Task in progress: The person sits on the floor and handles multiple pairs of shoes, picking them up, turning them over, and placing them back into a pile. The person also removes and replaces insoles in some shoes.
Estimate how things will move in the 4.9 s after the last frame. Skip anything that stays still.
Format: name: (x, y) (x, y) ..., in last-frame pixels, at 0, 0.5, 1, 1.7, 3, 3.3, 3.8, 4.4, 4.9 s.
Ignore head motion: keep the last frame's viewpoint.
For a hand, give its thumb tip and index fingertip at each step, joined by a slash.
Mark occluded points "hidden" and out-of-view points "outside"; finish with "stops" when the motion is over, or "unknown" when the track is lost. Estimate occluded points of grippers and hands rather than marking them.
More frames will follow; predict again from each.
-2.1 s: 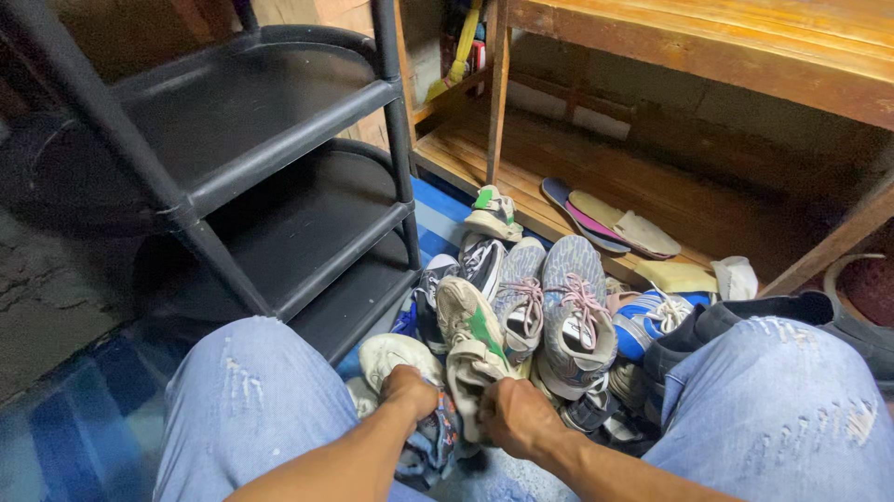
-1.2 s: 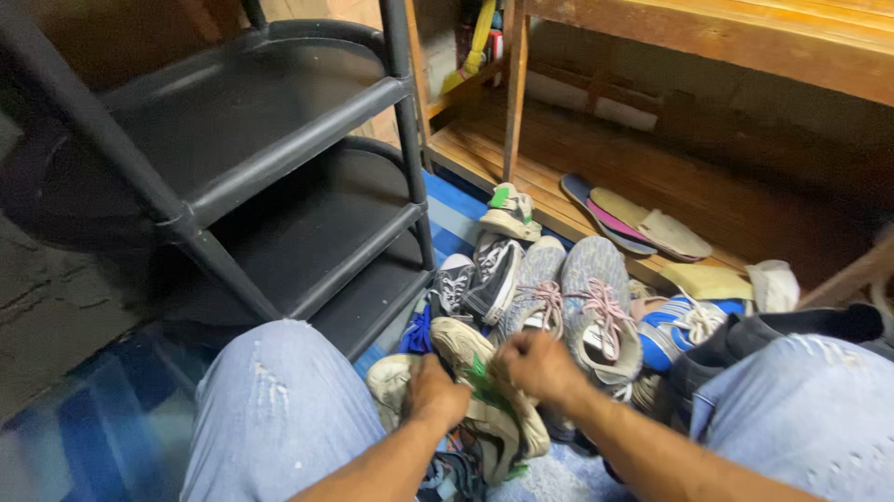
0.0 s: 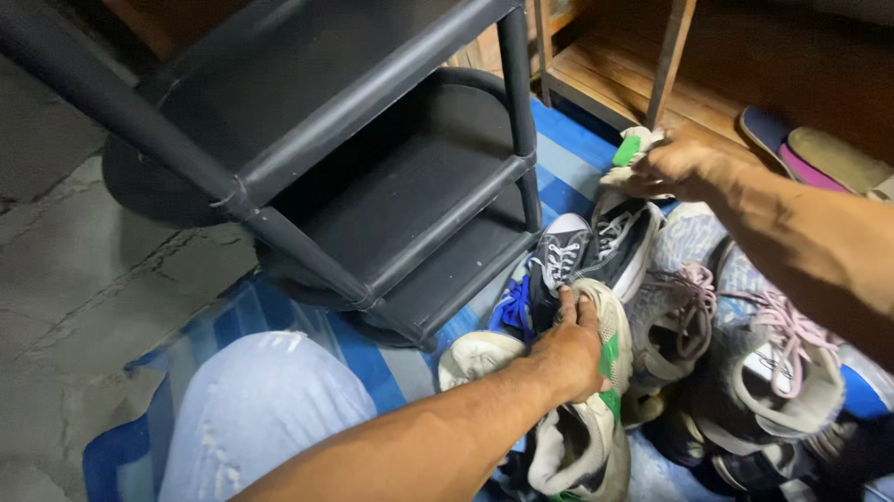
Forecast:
white and green sneaker: (587, 397) (583, 406) (586, 405) (574, 397) outside outside outside outside outside
white and green sneaker: (631, 163) (633, 166) (652, 162) (645, 165) (733, 464) (738, 471) outside outside outside
gray knit sneaker with pink laces: (768, 349) (768, 349) (768, 349) (768, 349) (768, 349) (768, 349) (768, 349) (768, 349) (783, 365)
left hand: (606, 390)/(577, 294) (604, 392)/(574, 298) (599, 395)/(574, 301) (584, 386)/(576, 300) (583, 380)/(566, 334) (569, 387)/(559, 339) (548, 404)/(514, 359) (566, 425)/(543, 390) (576, 434)/(567, 397)
right hand: (631, 167)/(624, 151) (635, 151)/(641, 132) (655, 159)/(652, 150) (636, 148)/(637, 134) (721, 353)/(759, 363) (718, 405)/(717, 402) (655, 452)/(691, 402) (667, 417)/(662, 411) (728, 432)/(751, 428)

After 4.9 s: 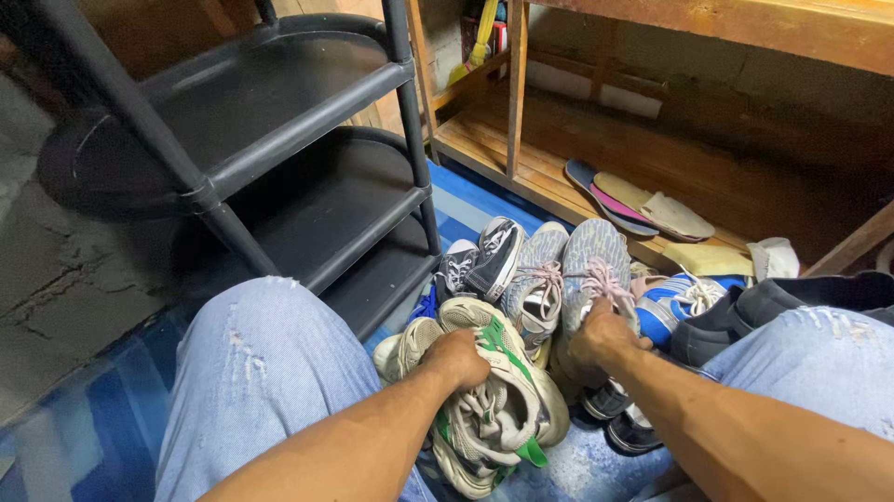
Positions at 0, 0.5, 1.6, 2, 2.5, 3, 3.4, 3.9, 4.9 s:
white and green sneaker: (503, 376) (524, 406) stops
gray knit sneaker with pink laces: (596, 293) (598, 281) (526, 272) (510, 274) (496, 286) (505, 281) (488, 266) (524, 273) (582, 324)
left hand: (479, 364)/(471, 346) (508, 312)/(497, 320) (510, 295)/(504, 265) (447, 227)/(522, 253) (443, 232)/(513, 262) (446, 228)/(521, 244) (432, 231)/(507, 244) (494, 243)/(474, 232) (552, 324)/(559, 277)
right hand: (574, 343)/(588, 341) (556, 307)/(577, 286) (562, 253)/(562, 247) (539, 240)/(537, 232) (535, 267)/(531, 246) (543, 213)/(562, 191) (529, 247)/(543, 217) (550, 250)/(547, 238) (601, 234)/(608, 242)

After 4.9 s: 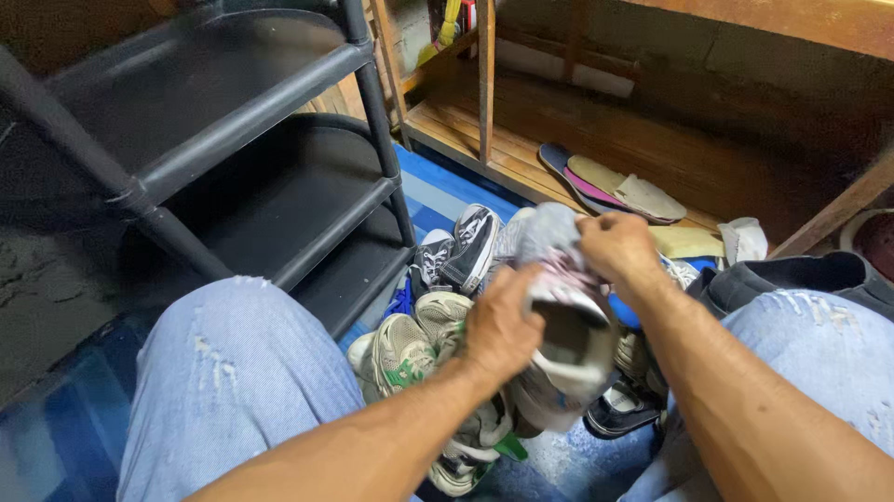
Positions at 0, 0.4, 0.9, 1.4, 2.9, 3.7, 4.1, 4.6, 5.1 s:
gray knit sneaker with pink laces: (562, 318) (586, 368) (594, 371) (595, 395) stops
gray knit sneaker with pink laces: (511, 244) (511, 244) (512, 254) (521, 248) (481, 268) (456, 240) (477, 241) (463, 237) (502, 278)
left hand: (530, 319)/(537, 269) (564, 345)/(547, 330) (548, 415)/(541, 412) (514, 342)/(518, 349) (411, 210)/(504, 232) (398, 218)/(461, 222) (421, 224)/(478, 230) (404, 226)/(475, 230) (462, 257)/(475, 265)
right hand: (579, 222)/(587, 230) (565, 315)/(564, 303) (506, 334)/(512, 306) (533, 267)/(545, 244) (502, 205)/(522, 210) (505, 234)/(481, 226) (497, 269)/(478, 260) (501, 242)/(482, 245) (515, 287)/(524, 270)

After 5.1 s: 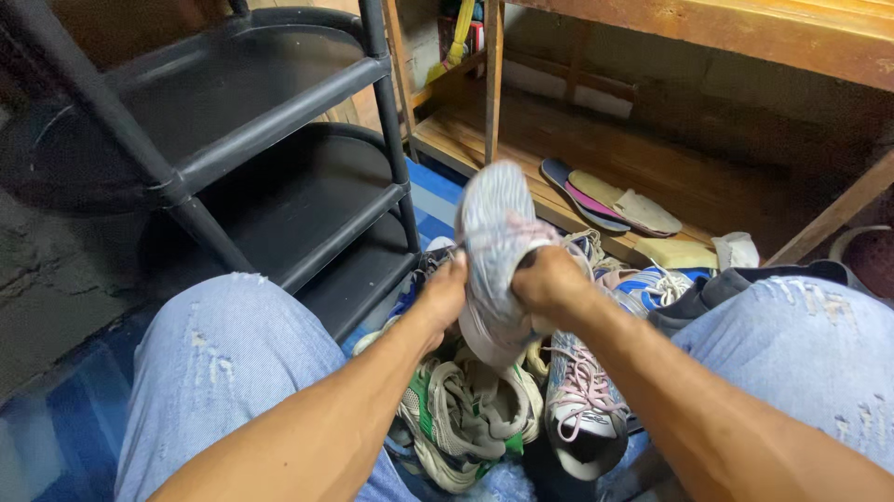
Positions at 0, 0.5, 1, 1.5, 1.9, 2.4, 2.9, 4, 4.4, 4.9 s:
gray knit sneaker with pink laces: (500, 262) (509, 326) (503, 328) (508, 337) (498, 331) (504, 323) (505, 326) (510, 349) (518, 354) (527, 400)
left hand: (462, 256)/(473, 265) (516, 319)/(499, 333) (484, 328)/(486, 330) (505, 309)/(510, 298) (482, 346)/(484, 332) (493, 319)/(473, 280) (491, 302)/(477, 302) (492, 327)/(484, 298) (491, 332)/(494, 306) (522, 390)/(485, 400)
right hand: (511, 284)/(519, 269) (519, 325)/(532, 330) (526, 332)/(556, 329) (524, 310)/(539, 338) (515, 310)/(525, 335) (527, 294)/(530, 308) (516, 324)/(501, 293) (517, 297)/(530, 299) (515, 339)/(529, 320) (499, 311)/(502, 320)

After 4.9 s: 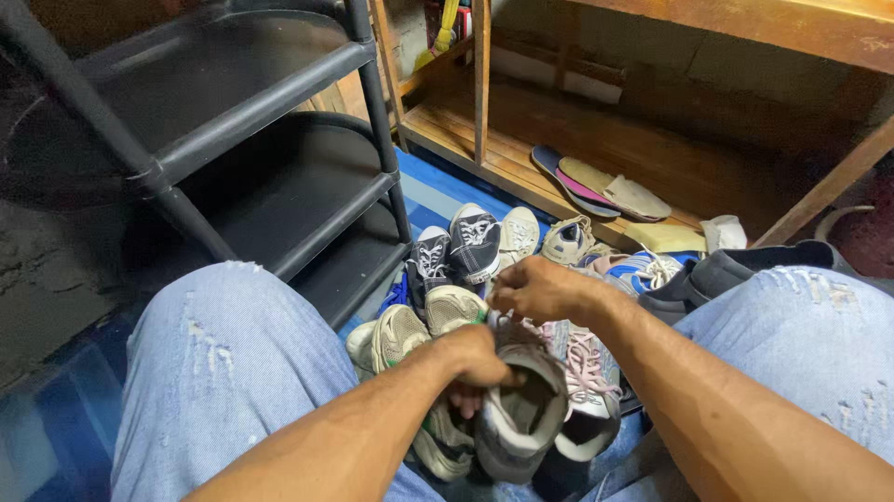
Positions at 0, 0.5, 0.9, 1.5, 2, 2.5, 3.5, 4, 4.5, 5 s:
gray knit sneaker with pink laces: (521, 390) (532, 375) (527, 391) stops
black slip-on shoe: (673, 293) (673, 293) (661, 322) (641, 218) (513, 229) (498, 255) (495, 271) (492, 283) (513, 241) (569, 196)
black slip-on shoe: (761, 265) (761, 265) (761, 265) (761, 265) (761, 265) (729, 293) (571, 231) (562, 252) (573, 226) (614, 212)
black canvas sneaker with white laces: (475, 243) (475, 243) (475, 243) (475, 243) (475, 243) (475, 243) (475, 243) (475, 243) (475, 243) (499, 200)
left hand: (517, 381)/(481, 391) (508, 377)/(509, 319) (500, 342)/(494, 324) (501, 262)/(502, 280) (486, 274)/(488, 271) (471, 290)/(468, 276) (468, 290)/(471, 284) (472, 293)/(469, 302) (475, 257)/(476, 276) (489, 279)/(478, 242)
right hand: (494, 303)/(496, 312) (570, 241)/(579, 233) (676, 260)/(729, 260) (589, 232)/(597, 224) (508, 270)/(508, 256) (622, 301)/(641, 308) (557, 289)/(565, 269) (507, 341)/(517, 276) (508, 302)/(530, 276) (545, 287)/(566, 263)

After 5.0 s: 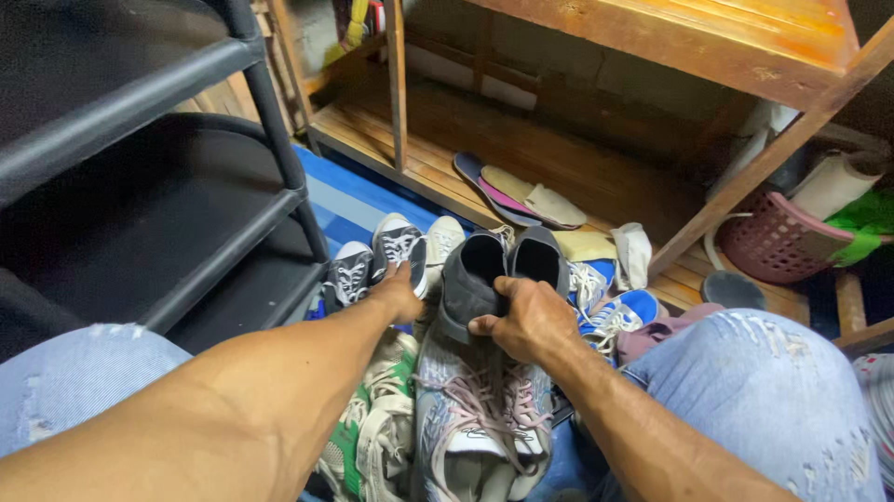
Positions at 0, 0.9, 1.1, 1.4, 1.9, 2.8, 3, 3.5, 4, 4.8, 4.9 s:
black slip-on shoe: (474, 283) (407, 262) (361, 271) (371, 280) (332, 380) stops
black slip-on shoe: (538, 259) (495, 240) (450, 223) (449, 233) (447, 285) stops
black canvas sneaker with white laces: (400, 254) (377, 252) (346, 253) (332, 271) (341, 263) (394, 327) (396, 347) (421, 361) (408, 388) (402, 383) (408, 379)
left hand: (415, 306)/(403, 263) (373, 280)/(376, 262) (355, 276)/(358, 262) (343, 287)/(349, 272) (373, 285)/(380, 268) (382, 311)/(355, 272) (374, 304)/(363, 276) (391, 326)/(401, 294) (419, 328)/(400, 298) (395, 319)/(399, 299) (403, 319)/(400, 299)
right hand: (471, 327)/(494, 295) (450, 308)/(470, 262) (438, 301)/(448, 253) (441, 296)/(446, 252) (422, 245)/(431, 270) (449, 332)/(455, 343) (431, 351)/(445, 328) (421, 383)/(422, 339) (434, 298)/(440, 303) (429, 337)/(443, 315) (446, 316)/(448, 303)

